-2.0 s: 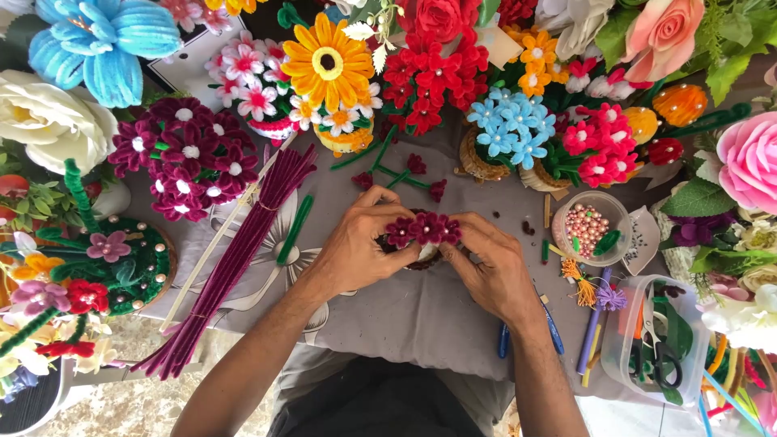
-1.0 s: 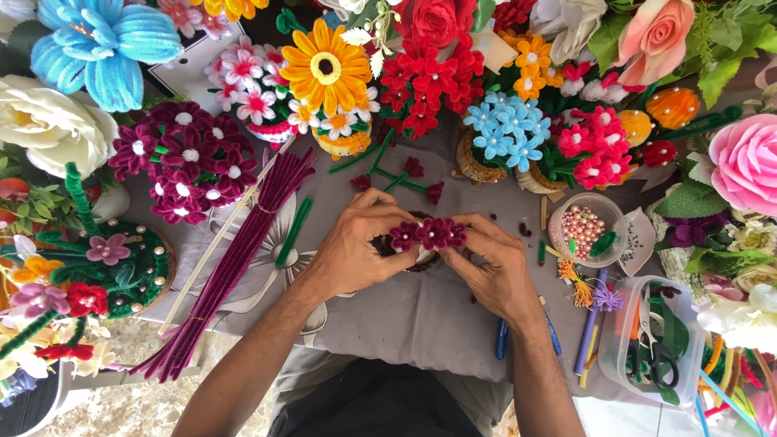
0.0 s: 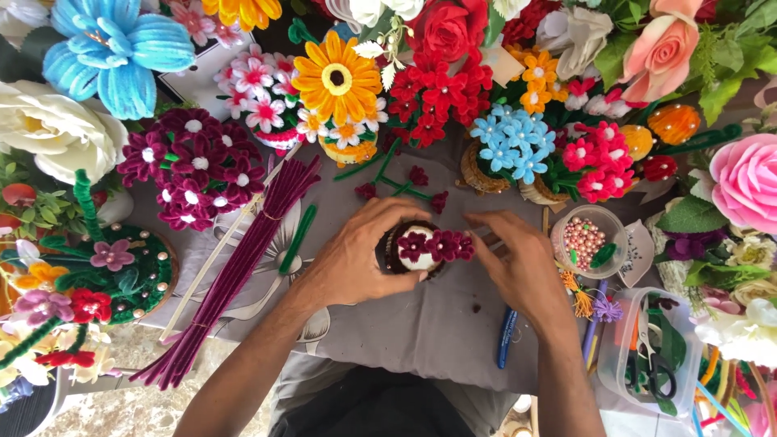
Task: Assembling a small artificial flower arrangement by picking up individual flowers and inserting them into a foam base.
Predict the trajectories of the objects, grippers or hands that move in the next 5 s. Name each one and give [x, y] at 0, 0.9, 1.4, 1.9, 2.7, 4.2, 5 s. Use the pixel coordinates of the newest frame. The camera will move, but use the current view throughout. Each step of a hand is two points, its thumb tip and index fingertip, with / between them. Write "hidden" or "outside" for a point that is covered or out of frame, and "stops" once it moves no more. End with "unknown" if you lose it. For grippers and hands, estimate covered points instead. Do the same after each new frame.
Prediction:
burgundy pipe-cleaner flower with green stem: [438, 202] [478, 221] [505, 238] [554, 281] [455, 423] outside [524, 384]
left hand: [421, 274]/[431, 220] [419, 292]/[432, 223] [416, 307]/[425, 213] [387, 300]/[381, 292] [477, 346]/[497, 336] [486, 419]/[474, 436] [425, 290]/[420, 220]
right hand: [468, 233]/[463, 218] [472, 233]/[474, 212] [493, 247]/[501, 229] [544, 290]/[549, 263] outside/[446, 409] [481, 393]/[481, 375] [498, 363]/[516, 345]

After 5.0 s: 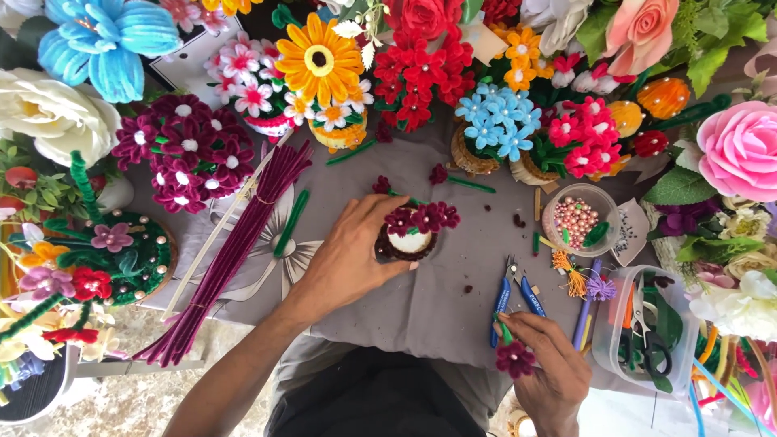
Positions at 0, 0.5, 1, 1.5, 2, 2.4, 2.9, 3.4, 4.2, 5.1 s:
small woven pot with foam base and burgundy flowers: [409, 235] [447, 237] [455, 237] [455, 237] [455, 237] [456, 236] [438, 211] [435, 218] [441, 208] [427, 201]
burgundy pipe-cleaner flower with green stem: [514, 358] [536, 350] [541, 341] [536, 327] [527, 263] [505, 237] stops
burgundy pipe-cleaner flower with green stem: [381, 186] [405, 191] [427, 196] [435, 203] [435, 203] hidden hidden hidden hidden hidden
left hand: [415, 267]/[408, 199] [457, 272]/[447, 206] [452, 281]/[447, 200] [383, 259]/[382, 229] [390, 255]/[385, 222] [464, 274]/[453, 202] [433, 229]/[438, 189] [421, 222]/[451, 225] [449, 208]/[453, 203] [428, 200]/[457, 193]
right hand: [489, 339]/[506, 320] [504, 327]/[520, 314] [504, 324]/[519, 311] [500, 326]/[505, 327] [504, 314]/[510, 302] [508, 297]/[513, 289] [480, 285]/[504, 244] [438, 268]/[486, 203] [452, 263]/[471, 246] [447, 265]/[474, 238]

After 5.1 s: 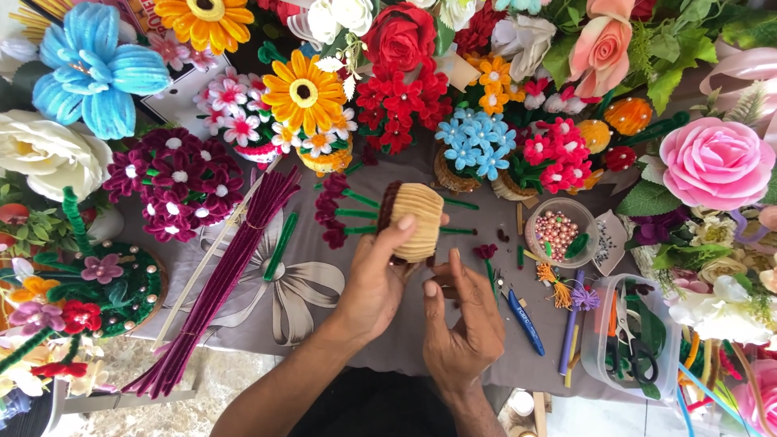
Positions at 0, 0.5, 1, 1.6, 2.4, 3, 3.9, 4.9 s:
small woven pot with foam base and burgundy flowers: [410, 222] [415, 229] [413, 230] [425, 239] [427, 242] [430, 242] [417, 239] [361, 248]
left hand: [411, 221]/[439, 213] [408, 227]/[440, 216] [406, 227]/[441, 216] [417, 229]/[455, 226] [420, 232]/[453, 231] [436, 246]/[449, 254] [415, 230]/[449, 227] [391, 273]/[356, 221]
right hand: [432, 283]/[456, 255] [423, 281]/[446, 258] [428, 284]/[446, 261] [449, 279]/[448, 265] [444, 280]/[448, 269] [441, 289]/[444, 274] [439, 284]/[443, 264] [498, 281]/[501, 264]

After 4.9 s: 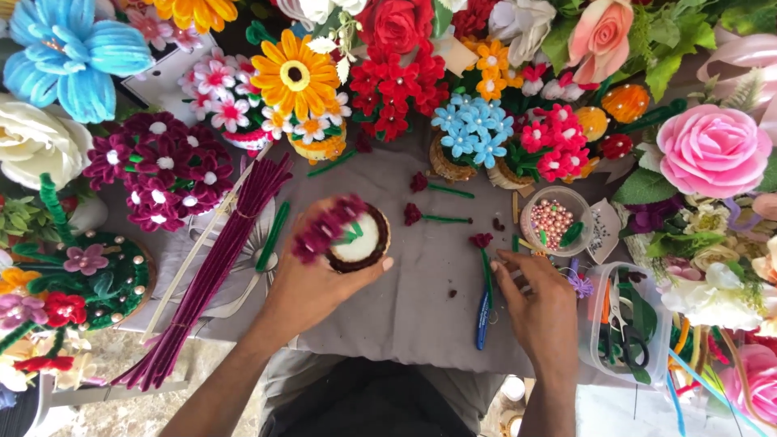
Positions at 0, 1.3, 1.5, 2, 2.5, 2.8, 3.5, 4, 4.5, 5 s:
small woven pot with foam base and burgundy flowers: [356, 238] [361, 250] [361, 250] [361, 250] [361, 250] [361, 250] [361, 250] [361, 250] [368, 250] [368, 248]
burgundy pipe-cleaner flower with green stem: [482, 242] [375, 317] [355, 317] [370, 314] [379, 336] [384, 340] [418, 292] [462, 257] [463, 265] [481, 239]
left hand: [387, 263]/[351, 211] [382, 357]/[376, 317] [378, 336]/[383, 320] [380, 325]/[389, 315] [386, 343]/[396, 330] [387, 344]/[402, 330] [359, 311]/[356, 304] [319, 267]/[361, 213] [341, 295]/[387, 213] [360, 283]/[377, 214]
right hand: [494, 270]/[497, 253] [380, 342]/[384, 338] [370, 346]/[369, 338] [378, 337]/[375, 326] [377, 342]/[373, 332] [377, 342]/[373, 334] [393, 329]/[393, 321] [416, 292]/[419, 294] [421, 275]/[420, 269] [435, 269]/[438, 264]

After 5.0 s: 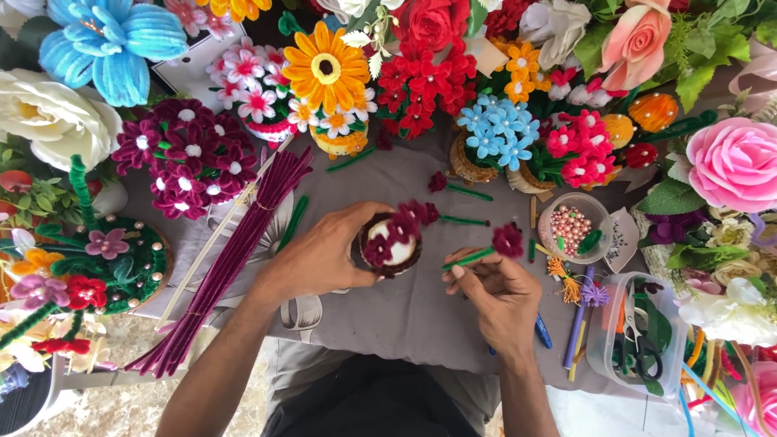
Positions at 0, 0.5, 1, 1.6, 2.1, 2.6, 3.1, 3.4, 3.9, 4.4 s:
small woven pot with foam base and burgundy flowers: [388, 244] [402, 239] [404, 238] [404, 238] [404, 238] [404, 238] [400, 235] [402, 238] [396, 234] [392, 226]
burgundy pipe-cleaner flower with green stem: [507, 240] [506, 245] [485, 286] [455, 333] [463, 330] [485, 246] [462, 233] [458, 233] [463, 222] [449, 210]
left hand: [378, 279]/[398, 211] [396, 274]/[402, 208] [425, 326]/[418, 284] [433, 315]/[437, 306] [435, 314]/[437, 302] [362, 264]/[380, 200] [382, 265]/[412, 202] [392, 270]/[418, 209] [394, 267]/[414, 201] [391, 261]/[405, 201]
right hand: [454, 269]/[458, 264] [454, 262]/[454, 257] [441, 289]/[436, 292] [430, 320]/[431, 308] [427, 319]/[430, 304] [438, 258]/[441, 253] [431, 241]/[433, 227] [429, 240]/[430, 228] [429, 233]/[428, 224] [418, 220]/[416, 216]

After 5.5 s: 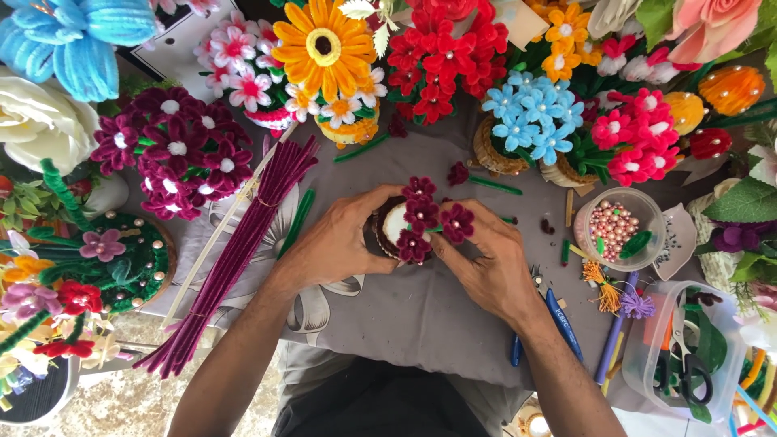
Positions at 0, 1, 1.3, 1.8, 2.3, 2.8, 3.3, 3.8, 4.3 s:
left hand: [401, 264]/[418, 194] [401, 264]/[421, 195] [402, 268]/[417, 191] [407, 262]/[410, 198] [399, 253]/[407, 202] [396, 236]/[405, 217] stops

